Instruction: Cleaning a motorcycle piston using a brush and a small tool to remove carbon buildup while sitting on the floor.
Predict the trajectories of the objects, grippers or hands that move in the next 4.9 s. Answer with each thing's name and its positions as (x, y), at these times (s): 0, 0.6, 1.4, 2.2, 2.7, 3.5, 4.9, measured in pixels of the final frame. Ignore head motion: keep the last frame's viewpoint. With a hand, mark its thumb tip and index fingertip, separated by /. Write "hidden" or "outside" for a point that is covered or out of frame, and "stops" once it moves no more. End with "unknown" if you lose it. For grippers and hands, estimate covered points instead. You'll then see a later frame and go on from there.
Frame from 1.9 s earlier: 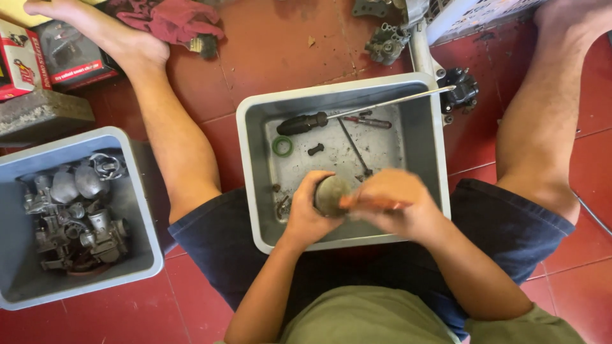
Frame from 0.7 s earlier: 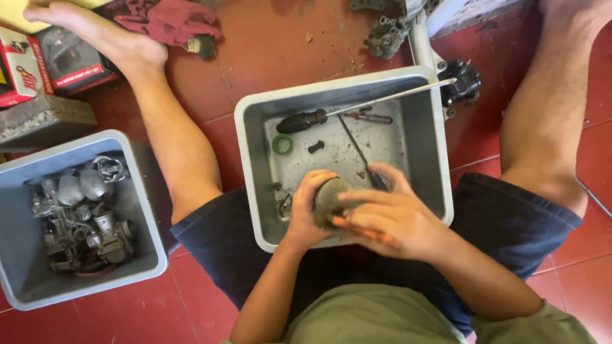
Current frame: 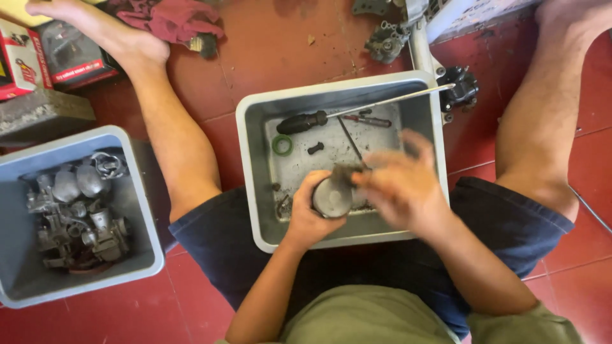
orange-handled brush: (373, 185) (367, 219) (357, 229) (360, 234) (366, 211) (370, 193) (377, 186)
left hand: (346, 216)/(332, 178) (349, 218)/(333, 174) (303, 177)/(321, 165) (311, 179)/(331, 167) (314, 183)/(331, 176) (304, 184)/(333, 169) (295, 188)/(325, 176)
right hand: (361, 189)/(361, 183) (351, 215)/(364, 211) (367, 228)/(346, 212) (353, 230)/(354, 220) (356, 212)/(350, 204) (359, 206)/(364, 198) (354, 192)/(363, 188)

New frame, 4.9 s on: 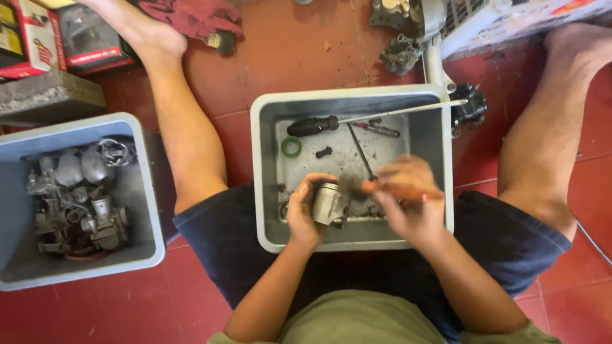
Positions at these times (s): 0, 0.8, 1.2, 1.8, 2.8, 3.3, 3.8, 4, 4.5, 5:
orange-handled brush: (387, 190) (374, 226) (384, 190) (375, 200) (358, 238) (359, 235) (386, 182) (371, 213) (367, 238) (371, 214)
left hand: (304, 189)/(334, 179) (329, 198)/(345, 190) (317, 195)/(327, 185) (313, 193)/(328, 186) (300, 184)/(340, 189) (311, 187)/(347, 184) (300, 174)/(325, 169) (304, 178)/(335, 178) (294, 180)/(340, 186) (321, 195)/(342, 185)
right hand: (364, 196)/(373, 192) (358, 223)/(367, 218) (361, 198)/(370, 203) (359, 205)/(365, 206) (347, 229)/(351, 228) (355, 227)/(350, 223) (367, 190)/(373, 186) (353, 213)/(362, 208) (353, 226)/(359, 223) (361, 210)/(367, 211)

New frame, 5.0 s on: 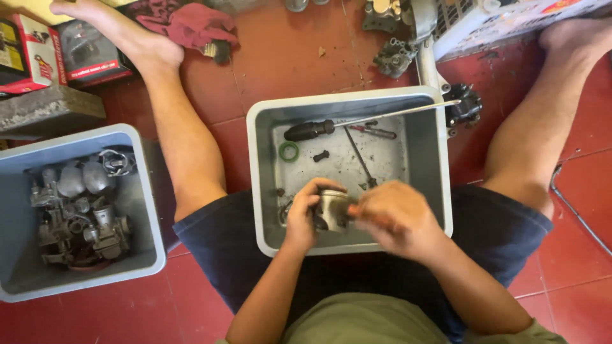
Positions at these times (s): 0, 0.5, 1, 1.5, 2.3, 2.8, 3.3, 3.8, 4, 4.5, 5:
silver metal piston: (333, 210) (326, 208) (330, 202) (329, 194) (333, 204) stops
orange-handled brush: (369, 216) (383, 203) (378, 229) (393, 199) (360, 210) (363, 217) (363, 219) (360, 217) (370, 222) (373, 224) (364, 220)
left hand: (319, 197)/(340, 187) (304, 183)/(333, 183) (319, 183)/(332, 176) (313, 172)/(325, 169) (322, 175)/(337, 182) (327, 177)/(342, 184) stops
right hand: (358, 212)/(364, 213) (363, 212)/(370, 214) (368, 220)/(371, 220) (372, 197)/(383, 191) (343, 209)/(345, 204) (351, 211)/(349, 206) (354, 211)/(351, 210) (346, 211)/(346, 211) stops

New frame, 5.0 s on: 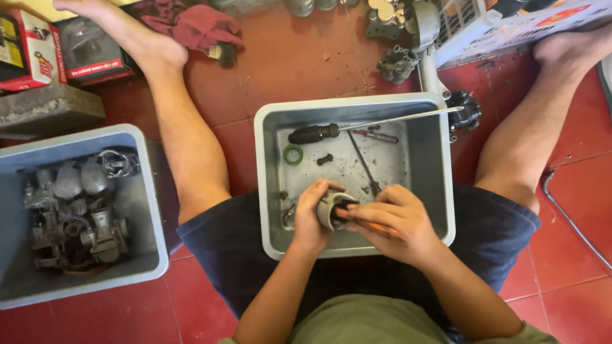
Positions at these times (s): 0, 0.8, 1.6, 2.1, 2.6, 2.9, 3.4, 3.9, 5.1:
orange-handled brush: (367, 223) (372, 228) (367, 224) (377, 236) (378, 228) (391, 235) (381, 243) (383, 237) (377, 230)
right hand: (351, 217)/(351, 214) (356, 220)/(356, 215) (347, 217)/(347, 216) (358, 226)/(355, 222) (357, 224)/(356, 220) (363, 234)/(368, 220) (361, 236)/(360, 222) (359, 229)/(359, 224) (354, 221)/(352, 219)

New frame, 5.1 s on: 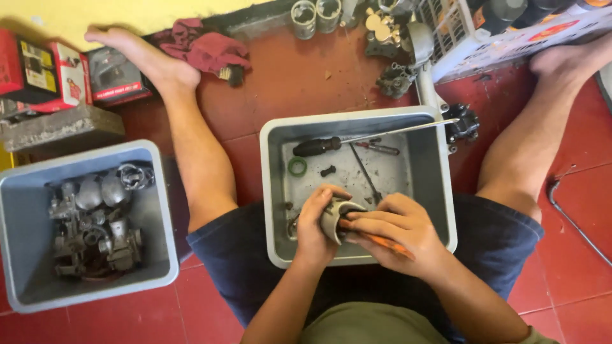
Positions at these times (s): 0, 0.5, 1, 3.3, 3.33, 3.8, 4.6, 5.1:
silver metal piston: (339, 220) (320, 194) (326, 188) (336, 204) (335, 203) (339, 209) (335, 209) (336, 205)
orange-handled brush: (376, 238) (462, 198) (442, 196) (377, 250) (384, 228) (385, 248) (399, 247) (407, 217)
left hand: (327, 189)/(345, 194) (296, 189)/(315, 171) (299, 180)/(323, 177) (318, 187)/(347, 183) (316, 186)/(342, 181) (316, 188)/(341, 194) (308, 187)/(338, 185) (312, 183)/(338, 180)
right hand: (354, 230)/(352, 227) (455, 201)/(457, 190) (429, 198)/(430, 195) (373, 252)/(377, 242) (379, 241)/(380, 227) (388, 253)/(377, 236) (388, 242)/(383, 225) (389, 230)/(381, 221)

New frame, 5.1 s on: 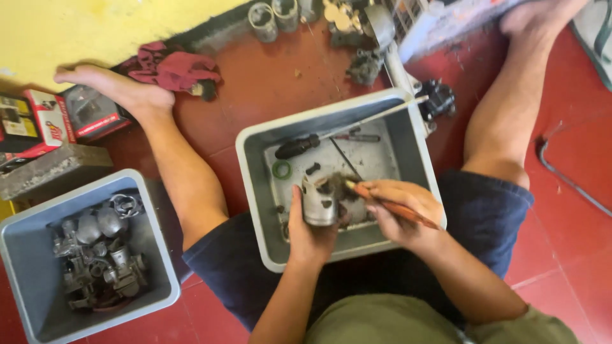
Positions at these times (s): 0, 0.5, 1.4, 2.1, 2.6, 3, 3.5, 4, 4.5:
silver metal piston: (319, 200) (321, 203) (318, 210) (316, 211) (321, 214) (329, 219) (331, 219) (329, 217) (314, 211)
orange-handled brush: (385, 203) (371, 217) (373, 217) (361, 267) (462, 217) (364, 239) (382, 234) (371, 222) (375, 209)
left hand: (291, 181)/(320, 175) (292, 183)/(328, 179) (300, 190)/(320, 185) (300, 203)/(326, 191) (295, 196)/(318, 179) (311, 193)/(339, 195) (311, 195)/(334, 194) (309, 196)/(334, 195) (291, 190)/(314, 187)
right hand: (368, 219)/(361, 210) (372, 239)/(360, 225) (361, 221)/(358, 217) (354, 268)/(347, 249) (433, 222)/(441, 213) (342, 229)/(338, 225) (357, 234)/(361, 221) (356, 230)/(355, 216) (378, 218)/(381, 201)

